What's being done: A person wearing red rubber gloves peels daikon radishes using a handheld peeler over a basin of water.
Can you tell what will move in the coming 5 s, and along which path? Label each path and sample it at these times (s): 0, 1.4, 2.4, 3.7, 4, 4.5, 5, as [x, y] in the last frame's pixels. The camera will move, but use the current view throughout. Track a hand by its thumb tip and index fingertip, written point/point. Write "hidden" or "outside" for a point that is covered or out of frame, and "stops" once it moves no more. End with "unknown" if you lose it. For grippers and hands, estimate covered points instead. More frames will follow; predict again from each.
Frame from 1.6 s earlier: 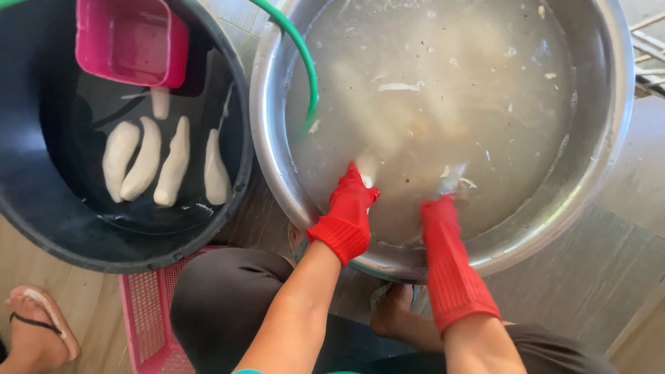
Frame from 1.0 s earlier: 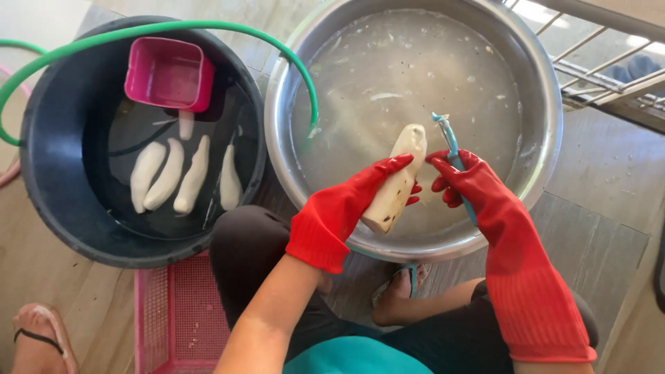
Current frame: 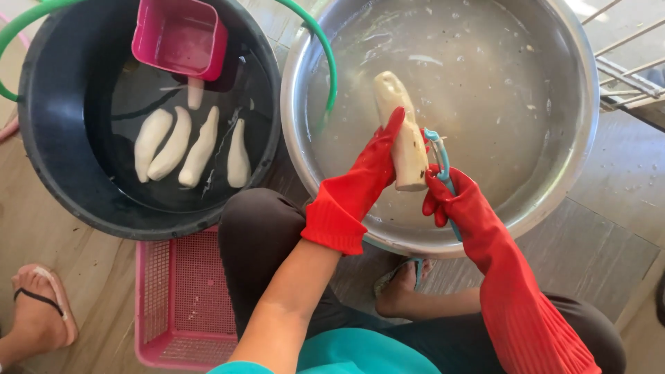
thick white daikon radish: [402, 131] [417, 155] [404, 153] [407, 156] [410, 153] [418, 154] [391, 128]
light blue handheld peeler: [446, 179] [440, 174] [426, 193] [424, 199] [441, 190] [462, 178] [441, 199]
left hand: [402, 107]/[405, 120] [395, 136]/[418, 147] [404, 137]/[425, 148] [398, 149]/[429, 149] [401, 139]/[425, 151] [411, 135]/[428, 147] [383, 117]/[390, 116]
right hand: [426, 172]/[421, 179] [436, 189]/[440, 201] [429, 199]/[434, 215] [433, 201]/[434, 222] [421, 202]/[437, 223] [438, 192]/[443, 211] [437, 208]/[433, 232]

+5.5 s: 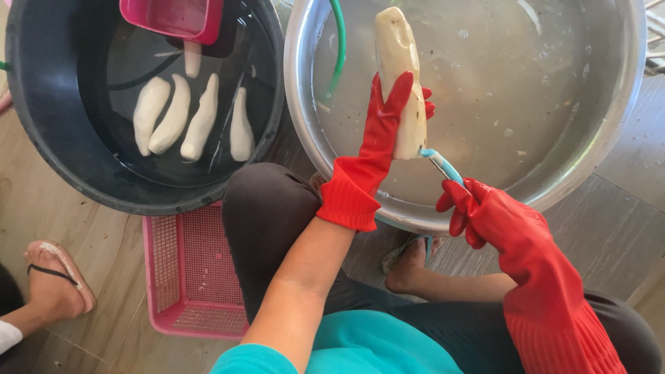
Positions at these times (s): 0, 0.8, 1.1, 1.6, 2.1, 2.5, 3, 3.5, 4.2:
thick white daikon radish: [404, 83] [400, 83] [416, 106] [434, 119] [446, 131] [440, 132] [443, 123] [451, 139] [444, 132]
light blue handheld peeler: [453, 175] [449, 172] [437, 168] [470, 156] [470, 147] [461, 144] [454, 169] [487, 138] [484, 151]
left hand: [406, 81]/[405, 73] [378, 76]/[403, 72] [393, 84]/[429, 92] [421, 91]/[455, 114] [426, 122]/[451, 120] [424, 120]/[448, 123] [425, 103]/[456, 122] [445, 111]/[462, 136] [435, 105]/[457, 138]
right hand: [449, 183]/[440, 215] [438, 179]/[434, 217] [434, 179]/[440, 207] [459, 164]/[451, 188] [468, 157]/[455, 191] [464, 159]/[463, 192] [455, 176]/[444, 206] [475, 149]/[463, 182] [479, 162]/[461, 188]

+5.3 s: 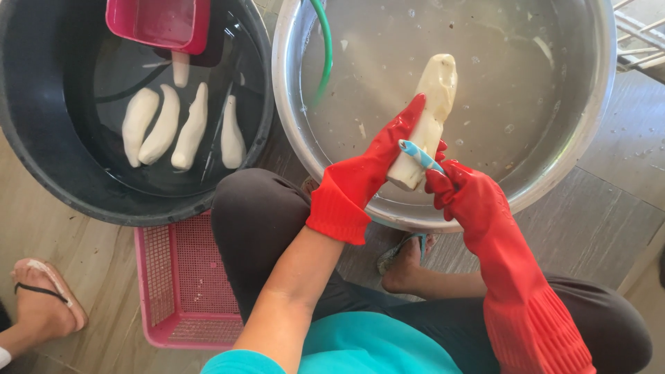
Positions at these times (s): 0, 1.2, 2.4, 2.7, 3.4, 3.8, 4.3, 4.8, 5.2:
thick white daikon radish: [428, 122] [438, 125] [452, 120] [438, 127] [372, 106] [419, 114] [421, 83] [422, 82] [430, 88]
light blue handheld peeler: [428, 162] [475, 152] [488, 157] [492, 132] [452, 137] [485, 97] [456, 125] [430, 134] [439, 133]
left hand: [422, 107]/[446, 123] [437, 105]/[457, 128] [455, 106]/[462, 117] [441, 102]/[455, 138] [386, 120]/[364, 113] [435, 112]/[426, 112] [423, 53]/[434, 81] [420, 50]/[443, 88] [423, 60]/[450, 92]
right hand: [430, 175]/[435, 206] [480, 154]/[460, 201] [489, 164]/[490, 207] [486, 151]/[476, 185] [442, 143]/[452, 142] [470, 100]/[463, 90] [450, 134]/[447, 159] [429, 141]/[435, 176] [444, 140]/[446, 180]

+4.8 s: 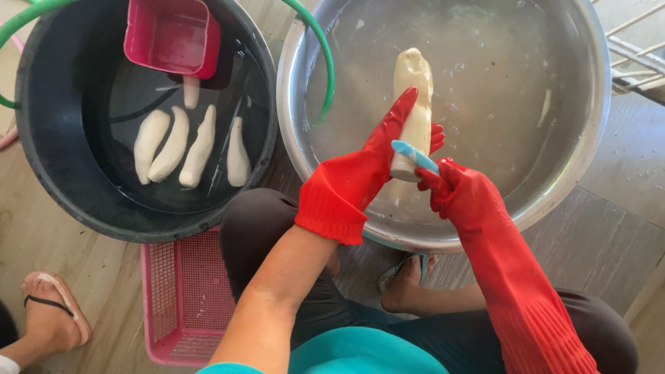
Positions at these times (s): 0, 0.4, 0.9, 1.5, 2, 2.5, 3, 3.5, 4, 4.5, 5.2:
thick white daikon radish: [415, 115] [423, 120] [423, 122] [421, 119] [411, 122] [414, 117] [427, 122] [432, 130] [438, 138] [441, 158] [446, 161]
light blue handheld peeler: [425, 162] [434, 162] [433, 164] [451, 160] [426, 176] [438, 153] [440, 161] [449, 158] [480, 151] [497, 132] [510, 136]
left hand: [411, 88]/[436, 120] [415, 96]/[444, 123] [413, 95]/[444, 123] [408, 91]/[444, 118] [380, 104]/[429, 109] [408, 93]/[434, 112] [421, 99]/[449, 126] [427, 105]/[458, 130] [435, 114]/[462, 150] [442, 131]/[463, 171] [447, 153]/[466, 180]
right hand: [424, 169]/[431, 202] [439, 168]/[441, 207] [438, 173]/[442, 205] [446, 168]/[444, 198] [431, 183]/[433, 199] [441, 192]/[426, 200] [444, 192]/[445, 204] [449, 171]/[452, 197] [474, 158]/[461, 187] [488, 135]/[479, 163] [496, 145]/[490, 169]

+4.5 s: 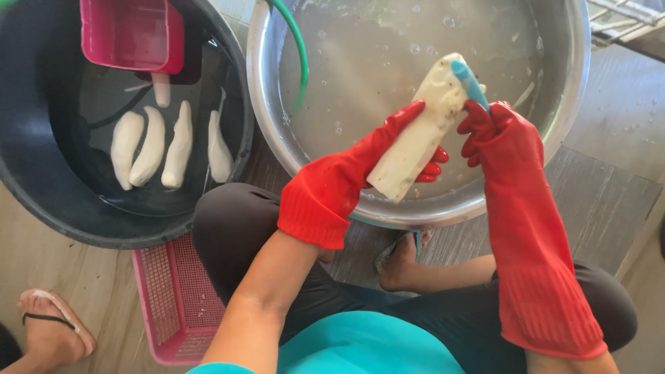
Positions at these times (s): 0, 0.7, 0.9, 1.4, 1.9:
thick white daikon radish: [421, 128] [426, 130] [428, 125] [431, 130] [415, 105]
light blue handheld peeler: [476, 95] [491, 98] [481, 109] [503, 95] [468, 128]
left hand: [418, 98]/[445, 140] [426, 122]/[448, 149] [427, 116]/[451, 144] [428, 127]/[451, 149] [412, 94]/[437, 117]
right hand: [467, 99]/[460, 129] [477, 109]/[472, 135] [463, 117]/[466, 146] [479, 110]/[475, 132] [462, 139]/[459, 169]

